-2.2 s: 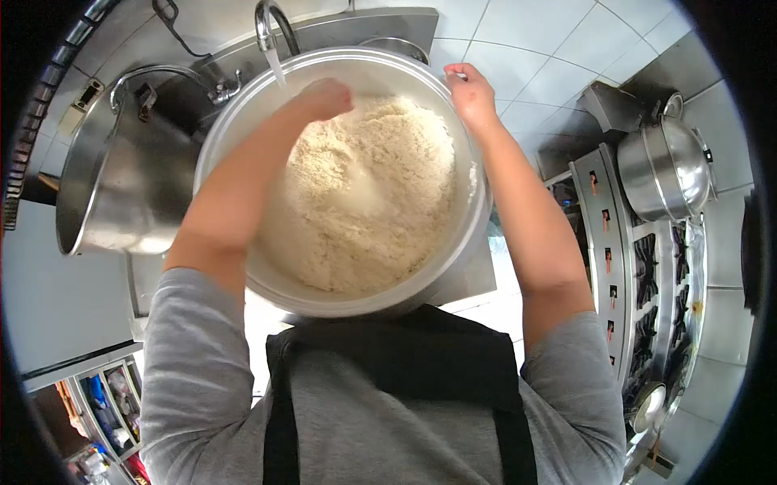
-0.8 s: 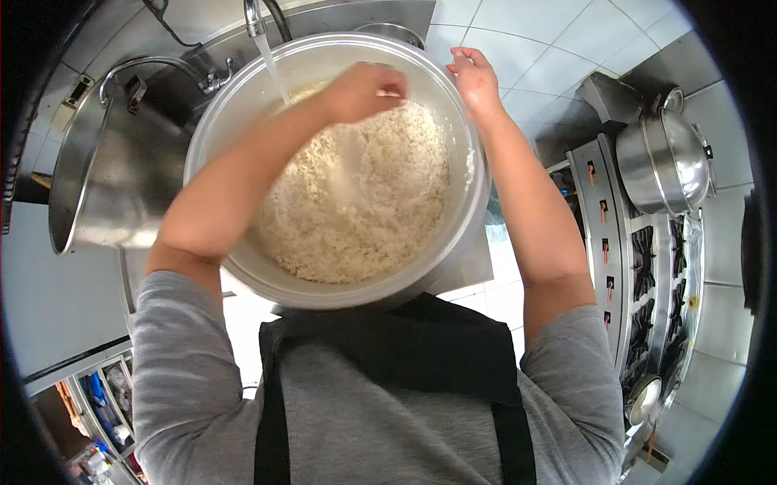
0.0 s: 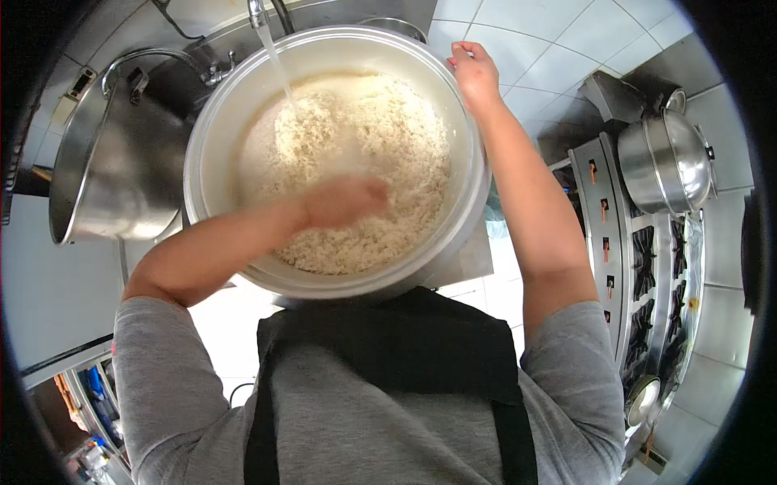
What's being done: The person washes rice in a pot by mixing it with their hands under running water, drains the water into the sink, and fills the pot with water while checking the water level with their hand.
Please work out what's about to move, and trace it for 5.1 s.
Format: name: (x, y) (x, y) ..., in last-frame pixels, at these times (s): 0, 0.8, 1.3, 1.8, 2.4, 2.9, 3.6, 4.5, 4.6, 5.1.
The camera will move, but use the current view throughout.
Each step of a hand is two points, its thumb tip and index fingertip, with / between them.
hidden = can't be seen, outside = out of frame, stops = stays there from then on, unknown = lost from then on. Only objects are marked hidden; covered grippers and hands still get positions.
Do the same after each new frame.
left hand: (374, 200)/(379, 198) (441, 199)/(441, 194) (370, 156)/(391, 150) (283, 177)/(296, 148) (324, 83)/(322, 89) (439, 157)/(441, 148) (327, 128)/(330, 96) (301, 170)/(326, 137) (307, 168)/(321, 134) (335, 235)/(358, 190)
right hand: (454, 49)/(454, 49) (451, 46)/(450, 49) (441, 49)/(445, 50) (436, 52)/(442, 52) (438, 55)/(441, 51) (440, 53)/(442, 52) (433, 55)/(438, 53) (431, 55)/(438, 52) (431, 54)/(437, 52) (426, 58)/(437, 51)

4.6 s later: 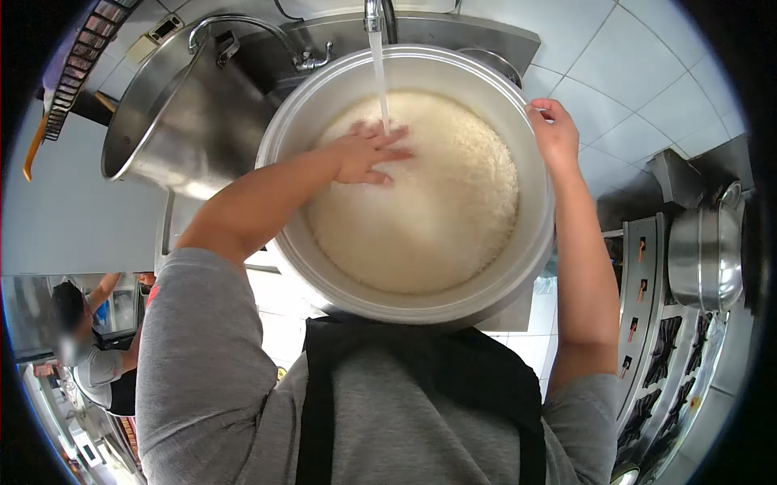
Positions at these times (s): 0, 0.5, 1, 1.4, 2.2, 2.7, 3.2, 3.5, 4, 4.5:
left hand: (384, 184)/(406, 154) (396, 258)/(430, 222) (500, 197)/(509, 161) (346, 264)/(374, 270) (481, 256)/(500, 231) (352, 149)/(373, 128) (478, 249)/(498, 216) (378, 260)/(396, 255) (405, 104)/(400, 107) (307, 190)/(317, 157)

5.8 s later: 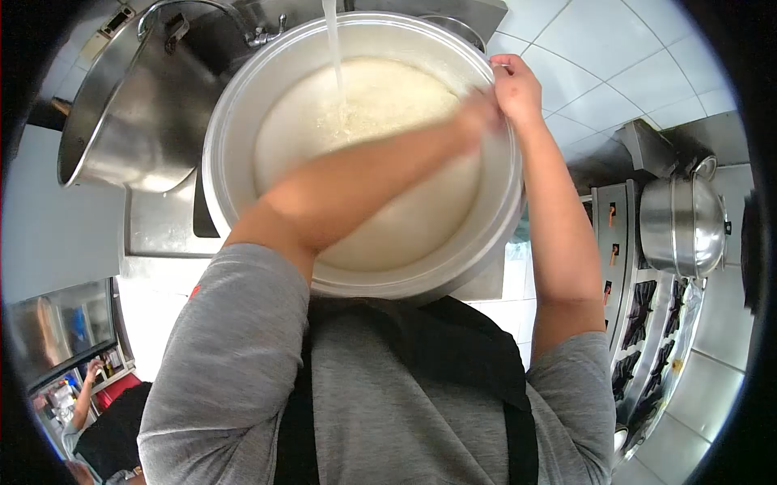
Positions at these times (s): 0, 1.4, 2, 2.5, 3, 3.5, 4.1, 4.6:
large metal pot of rice: (363, 156) (362, 158) (352, 162) (342, 167) (346, 168) stops
left hand: (485, 96)/(490, 98) (309, 201)/(313, 165) (224, 156)/(202, 135) (220, 161)/(204, 140) (220, 159)/(204, 142) (223, 156)/(204, 134) (219, 157)/(201, 139) (220, 166)/(201, 145)
right hand: (497, 64)/(494, 62) (475, 95)/(490, 59) (450, 118)/(445, 106) (326, 128)/(315, 108) (331, 129)/(350, 126) (304, 132)/(340, 144) (308, 160)/(351, 144) (306, 173)/(336, 147)

